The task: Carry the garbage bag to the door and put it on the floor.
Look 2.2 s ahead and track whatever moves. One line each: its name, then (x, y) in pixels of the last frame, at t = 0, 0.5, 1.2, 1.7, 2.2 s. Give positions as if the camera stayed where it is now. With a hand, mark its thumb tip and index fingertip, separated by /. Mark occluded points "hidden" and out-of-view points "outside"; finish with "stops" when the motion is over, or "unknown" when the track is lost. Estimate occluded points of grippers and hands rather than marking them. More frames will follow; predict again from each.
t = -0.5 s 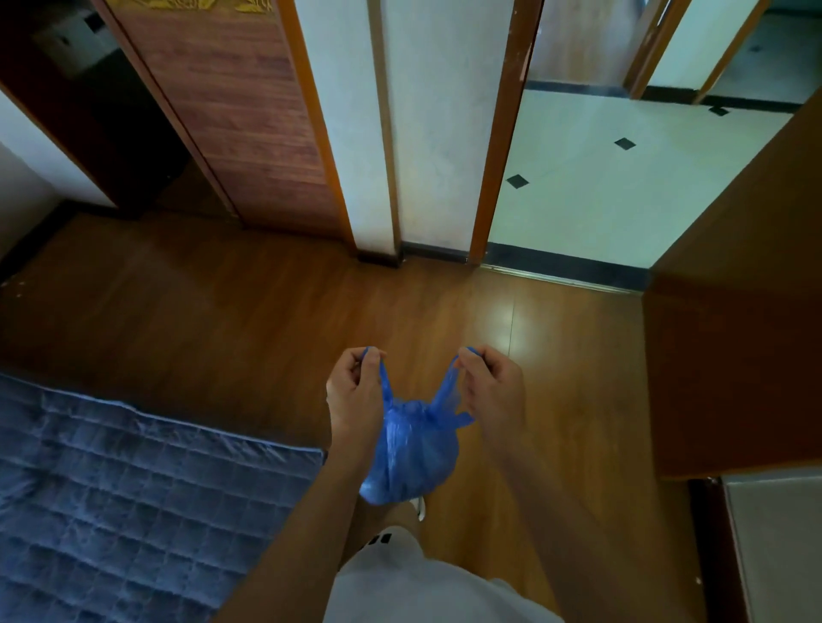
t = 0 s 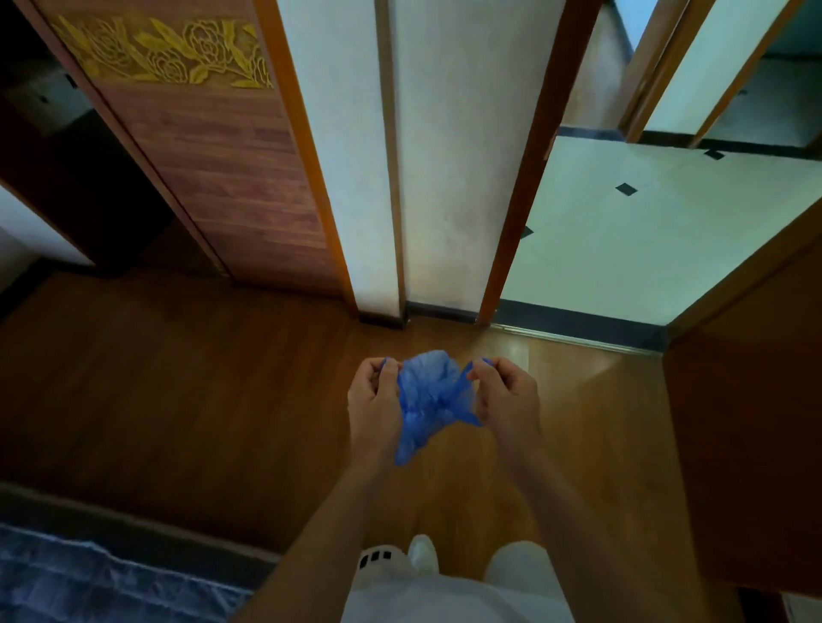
blue plastic garbage bag: (432, 398) (429, 329) (444, 184) (440, 250) (440, 262)
left hand: (390, 367)/(401, 372) (387, 266)/(398, 268) (415, 183)/(418, 187) (424, 234)/(425, 234) (433, 257)/(432, 252)
right hand: (476, 366)/(467, 378) (458, 255)/(453, 266) (460, 168)/(459, 174) (451, 229)/(451, 228) (449, 252)/(449, 255)

